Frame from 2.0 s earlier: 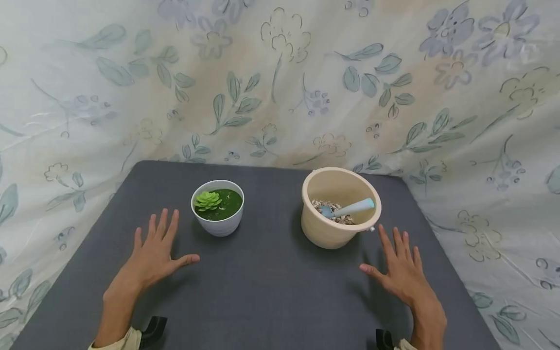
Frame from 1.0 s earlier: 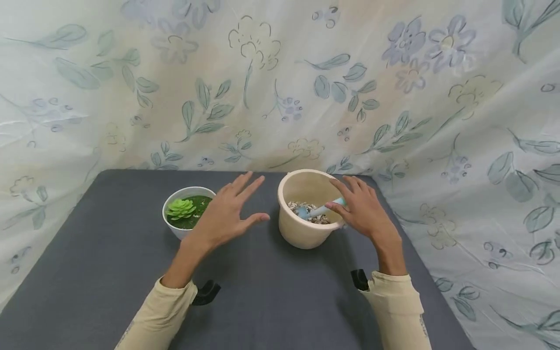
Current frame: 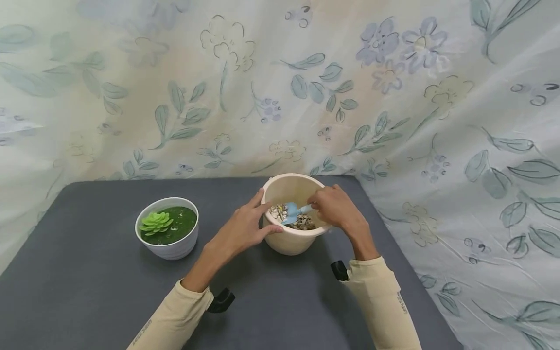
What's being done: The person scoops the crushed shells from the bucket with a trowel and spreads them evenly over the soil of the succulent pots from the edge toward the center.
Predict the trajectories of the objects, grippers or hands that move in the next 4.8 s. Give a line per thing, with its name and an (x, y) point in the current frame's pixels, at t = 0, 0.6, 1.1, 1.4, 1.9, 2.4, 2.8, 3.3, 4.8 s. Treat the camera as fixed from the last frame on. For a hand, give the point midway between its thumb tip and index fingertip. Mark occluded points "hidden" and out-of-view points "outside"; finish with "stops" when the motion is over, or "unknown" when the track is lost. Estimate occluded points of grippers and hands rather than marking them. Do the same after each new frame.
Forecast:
light blue trowel: (299, 211) (306, 205) (310, 204) (316, 202) (307, 196) (247, 209) (197, 220) (170, 229) (219, 205)
left hand: (281, 216) (280, 216) (280, 215) (278, 213) (245, 207) (155, 214) (157, 219) stops
right hand: (312, 208) (323, 201) (329, 201) (337, 199) (331, 195) (272, 204) (223, 214) (195, 213) (249, 200)

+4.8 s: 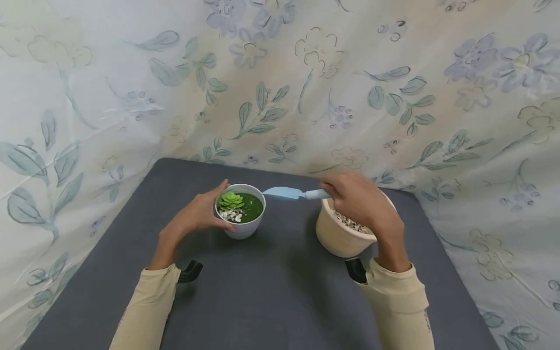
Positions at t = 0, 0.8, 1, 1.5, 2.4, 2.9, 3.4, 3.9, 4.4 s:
light blue trowel: (302, 194) (378, 205) (374, 205) (360, 207) (362, 209) (375, 208) (384, 208) (331, 208) (276, 211)
left hand: (232, 204) (328, 207) (343, 216) (344, 218) (345, 218) (345, 218) (338, 213) (280, 209) (238, 206)
right hand: (328, 194) (394, 206) (387, 202) (372, 205) (379, 208) (396, 206) (409, 206) (355, 205) (293, 204)

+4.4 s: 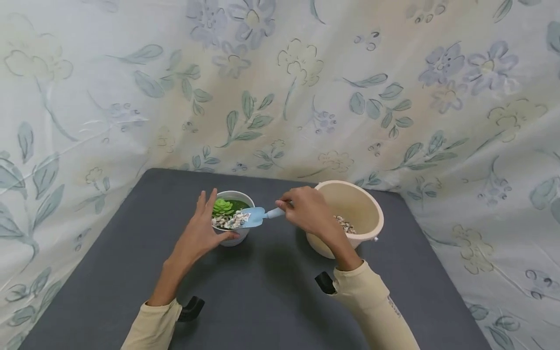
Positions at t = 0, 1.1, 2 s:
light blue trowel: (263, 215) (247, 198) (372, 204)
right hand: (280, 208) (258, 188) (391, 206)

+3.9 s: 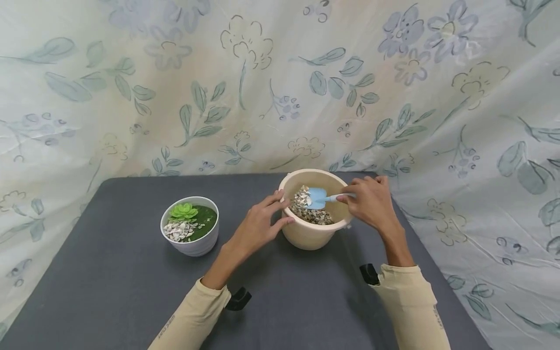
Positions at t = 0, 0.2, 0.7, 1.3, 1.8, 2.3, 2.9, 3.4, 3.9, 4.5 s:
light blue trowel: (326, 198) (329, 200) (338, 197) (316, 202) (284, 213) (271, 213) (255, 213) (233, 214) (209, 217) (192, 217)
left hand: (294, 211) (293, 211) (291, 210) (245, 217) (232, 221) (221, 221) (207, 222) (189, 227) (183, 226) (178, 226)
right hand: (341, 197) (344, 198) (357, 197) (337, 201) (307, 210) (291, 209) (274, 208) (251, 208) (221, 208) (198, 199)

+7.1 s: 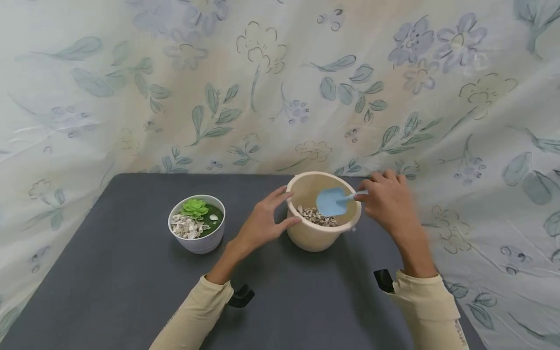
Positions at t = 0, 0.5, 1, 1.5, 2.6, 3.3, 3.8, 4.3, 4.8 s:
light blue trowel: (346, 198) (328, 202) (319, 208) (321, 210) (334, 203) (278, 207) (243, 208) (216, 209) (210, 203)
left hand: (299, 207) (302, 211) (302, 212) (303, 212) (294, 207) (238, 211) (201, 217) (191, 220) (192, 216)
right hand: (361, 195) (339, 200) (328, 207) (334, 205) (356, 200) (300, 201) (262, 200) (229, 199) (220, 192)

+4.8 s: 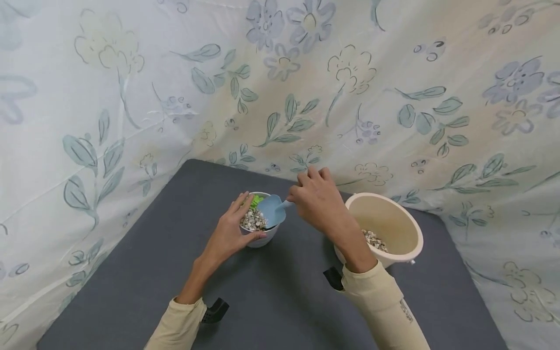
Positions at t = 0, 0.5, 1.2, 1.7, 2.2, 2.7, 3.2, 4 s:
light blue trowel: (283, 206) (286, 203) (361, 205) (418, 225) (404, 228) (392, 230) (376, 232) (395, 231)
left hand: (260, 215) (258, 213) (249, 212) (271, 206) (360, 230) stops
right hand: (293, 198) (300, 195) (384, 203) (442, 226) (418, 226) (400, 228) (389, 231) (420, 231)

